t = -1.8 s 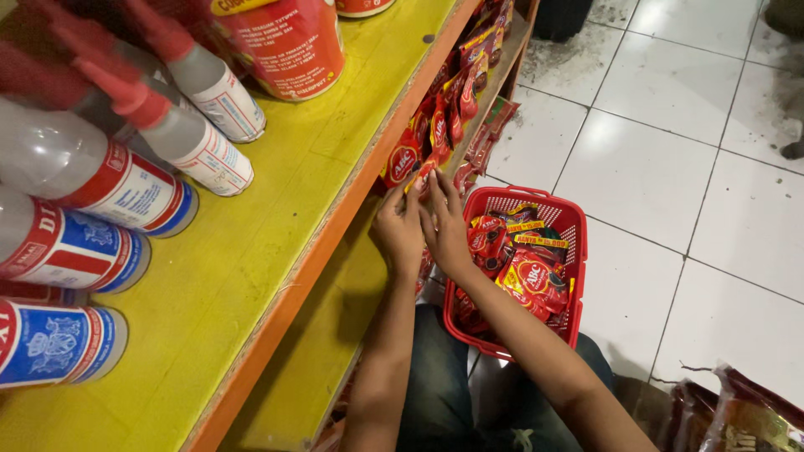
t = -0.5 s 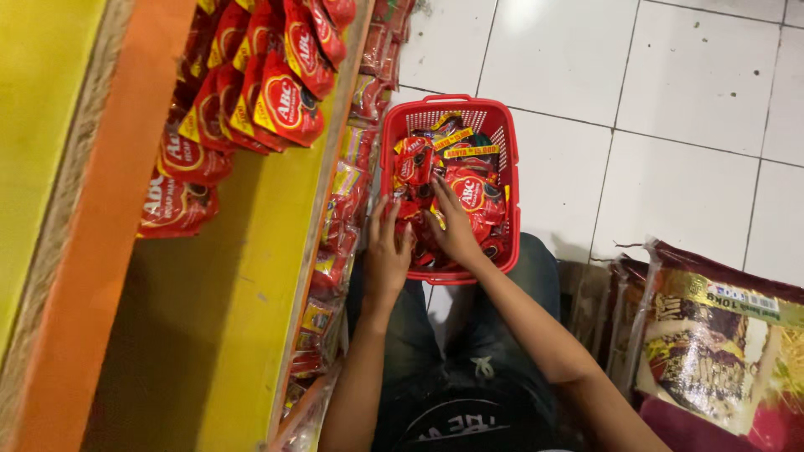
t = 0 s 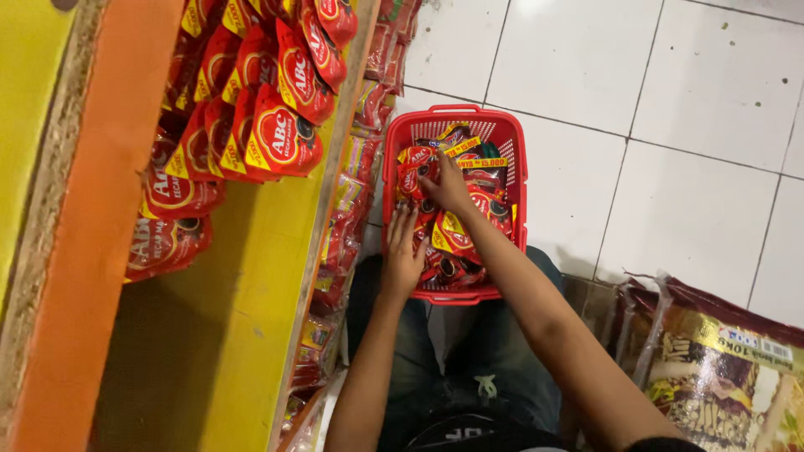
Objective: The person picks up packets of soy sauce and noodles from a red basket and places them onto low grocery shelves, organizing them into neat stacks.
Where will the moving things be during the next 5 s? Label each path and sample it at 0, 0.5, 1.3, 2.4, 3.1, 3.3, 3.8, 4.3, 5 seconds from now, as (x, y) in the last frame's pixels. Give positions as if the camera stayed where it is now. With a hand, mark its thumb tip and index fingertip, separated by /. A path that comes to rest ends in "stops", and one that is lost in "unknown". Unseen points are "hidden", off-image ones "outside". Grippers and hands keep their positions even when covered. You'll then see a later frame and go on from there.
small red ABC soy sauce pouch: (415, 176) (420, 180) (443, 278) (217, 229) hidden hidden hidden hidden (155, 193)
small red ABC soy sauce pouch: hidden (439, 156) (500, 256) (350, 277) (237, 239) (248, 227) (228, 216) (233, 213) (214, 197)
left hand: (426, 240)/(414, 208) (412, 245)/(396, 219) (430, 275)/(431, 253) (211, 250)/(225, 231) (238, 248)/(229, 238) (235, 246)/(225, 232) (255, 266)/(205, 246) (262, 257)/(229, 226) (425, 243)/(410, 208)
right hand: (413, 173)/(435, 139) (435, 171)/(448, 178) (508, 253)/(492, 247) (360, 273)/(366, 258) (239, 236)/(227, 185) (260, 247)/(272, 205) (254, 231)/(237, 192) (251, 220)/(236, 181) (466, 221)/(476, 196)

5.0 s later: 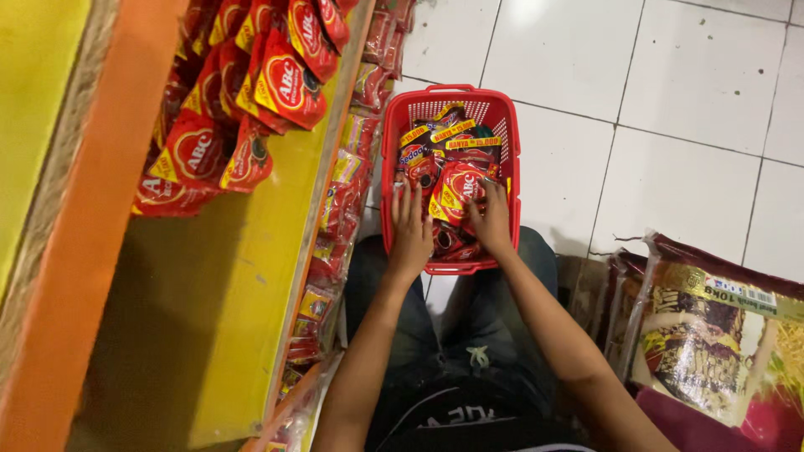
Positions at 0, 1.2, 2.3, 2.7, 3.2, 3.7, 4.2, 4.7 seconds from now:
small red ABC soy sauce pouch: hidden hidden hidden (426, 178) (417, 230) (392, 241) (398, 235) (379, 250)
small red ABC soy sauce pouch: hidden hidden hidden hidden hidden (491, 223) (424, 280) (395, 249)
left hand: (430, 215)/(416, 182) (417, 221)/(415, 203) (398, 242)/(399, 228) (383, 250)/(383, 236) (418, 250)/(415, 234) (402, 270)/(392, 242) (418, 262)/(408, 236) (388, 280)/(377, 239)
right hand: (468, 197)/(477, 174) (475, 191)/(473, 186) (428, 193)/(425, 184) (427, 188)/(425, 186) (456, 241)/(455, 222) (480, 206)/(488, 207) (411, 283)/(412, 259) (407, 265)/(427, 217)

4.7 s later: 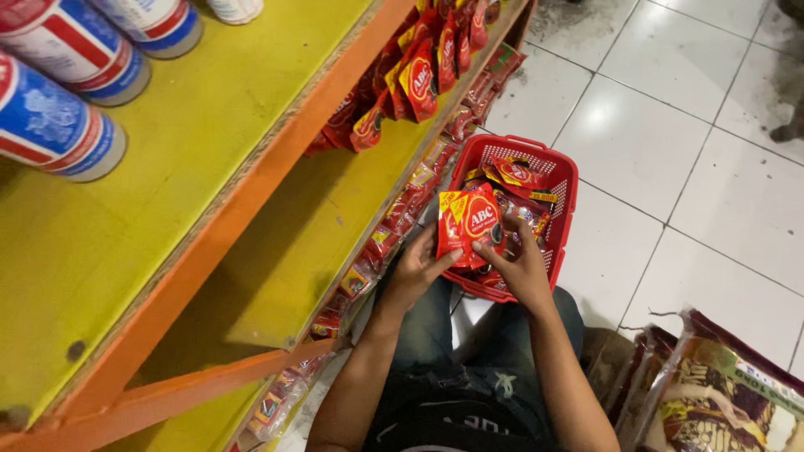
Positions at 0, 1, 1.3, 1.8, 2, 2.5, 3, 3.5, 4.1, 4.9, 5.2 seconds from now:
small red ABC soy sauce pouch: (455, 229) (353, 199) (354, 199) (349, 193) (360, 186) (394, 180) (399, 139) (388, 130) (391, 130) (381, 119) (393, 120)
small red ABC soy sauce pouch: (481, 218) (383, 135) (379, 135) (376, 108) stops
left hand: (458, 253)/(453, 222) (363, 220)/(357, 205) (362, 223)/(356, 206) (359, 215)/(344, 203) (366, 207)/(349, 195) (398, 205)/(387, 186) (392, 165)/(383, 150) (380, 159)/(374, 150) (382, 156)/(376, 150) (386, 169)/(362, 149) (405, 173)/(394, 151)
right hand: (476, 245)/(500, 214) (386, 166)/(408, 124) (373, 162)/(395, 115) (384, 165)/(400, 119) (398, 184)/(409, 145) (434, 194)/(433, 194) (402, 180)/(411, 140) (391, 166)/(400, 121) (392, 169)/(402, 128) (390, 163)/(394, 124) (400, 163)/(407, 124)

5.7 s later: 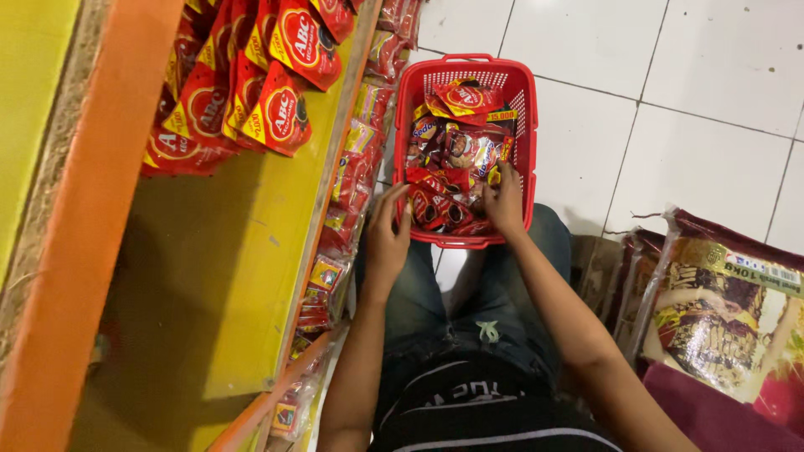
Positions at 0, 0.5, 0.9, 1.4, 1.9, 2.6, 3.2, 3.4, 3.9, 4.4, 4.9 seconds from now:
large red ABC soy sauce pouch: hidden hidden hidden (420, 204) (450, 148) (449, 138) (448, 152) (424, 181) (387, 220) (264, 285) (206, 251)
large red ABC soy sauce pouch: hidden (430, 188) (482, 157) (493, 154) stops
dark red Sedaap packet: (475, 151) (475, 151) (452, 188) (452, 197) stops
left hand: (406, 207)/(404, 186) (405, 218)/(399, 197) (402, 219)/(395, 200) (399, 223)/(392, 203) (403, 222)/(396, 203) (412, 226)/(406, 208) (412, 232)/(406, 214) (411, 235)/(397, 214) (370, 258)/(346, 238) (307, 277)/(291, 274) (242, 253)/(211, 250)
right hand: (478, 174)/(495, 142) (441, 189)/(440, 175) (485, 146)/(491, 133) (431, 206)/(434, 189) (472, 155)/(473, 145) (470, 205)/(473, 200) (448, 156)/(467, 150) (428, 180)/(433, 173) (406, 194)/(405, 199) (286, 242)/(283, 226) (252, 251)/(250, 209)

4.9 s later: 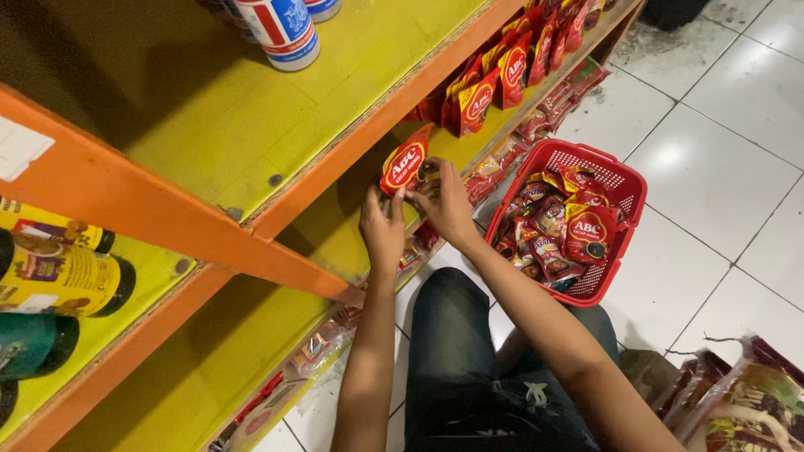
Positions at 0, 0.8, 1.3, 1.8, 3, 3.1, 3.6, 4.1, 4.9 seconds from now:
large red ABC soy sauce pouch: (406, 163) (389, 112) stops
large red ABC soy sauce pouch: (588, 232) (588, 232) (584, 222) (529, 243) (396, 155) (393, 154) (381, 141) (374, 137) (374, 137)
left hand: (402, 190)/(376, 180) (400, 194)/(396, 177) (537, 257)/(541, 243) (501, 269)/(488, 243) (385, 188)/(372, 170) (389, 186)/(367, 169) (400, 184)/(374, 158) (511, 233)/(510, 202) (521, 254)/(506, 232)
right hand: (408, 193)/(429, 160) (402, 164)/(416, 127) (587, 219)/(627, 198) (545, 242)/(549, 254) (392, 182)/(412, 137) (390, 176)/(406, 133) (385, 165)/(396, 119) (549, 237)/(553, 226) (563, 229)/(560, 236)

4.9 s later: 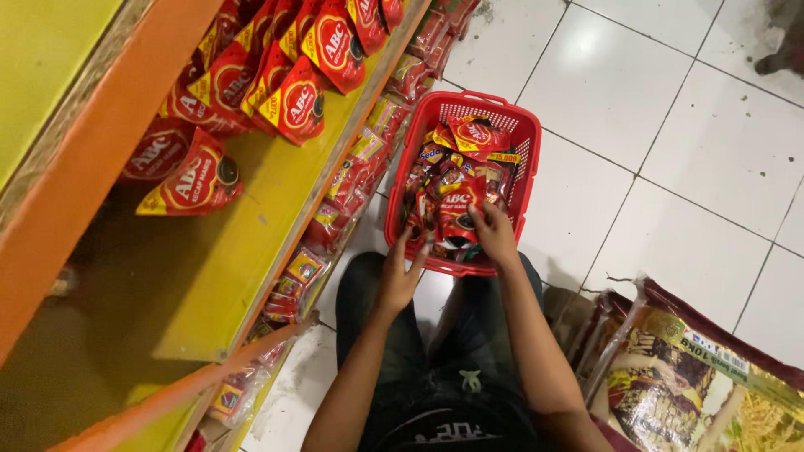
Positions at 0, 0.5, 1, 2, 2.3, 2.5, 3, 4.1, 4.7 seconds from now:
large red ABC soy sauce pouch: (459, 210) (376, 292) (300, 262) (195, 211) (195, 191) stops
small red ABC soy sauce pouch: (476, 134) (476, 134) (476, 134) (476, 134) (476, 134) (476, 134) (472, 142) (413, 240) (254, 299)
small red ABC soy sauce pouch: hidden hidden hidden hidden hidden hidden (449, 147) (407, 267) (289, 226)
left hand: (426, 249)/(409, 227) (353, 281)/(368, 274) (292, 262)/(306, 243) (235, 239)/(181, 225) (238, 240)/(207, 212) (300, 247)/(295, 215) (418, 236)/(418, 203) (426, 279)/(399, 229) (268, 312)/(251, 289)
right hand: (470, 207)/(469, 214) (409, 262)/(402, 264) (327, 286)/(355, 212) (245, 215)/(237, 160) (254, 222)/(256, 164) (339, 225)/(352, 183) (458, 174)/(473, 143) (403, 251)/(415, 253) (279, 172)/(290, 167)

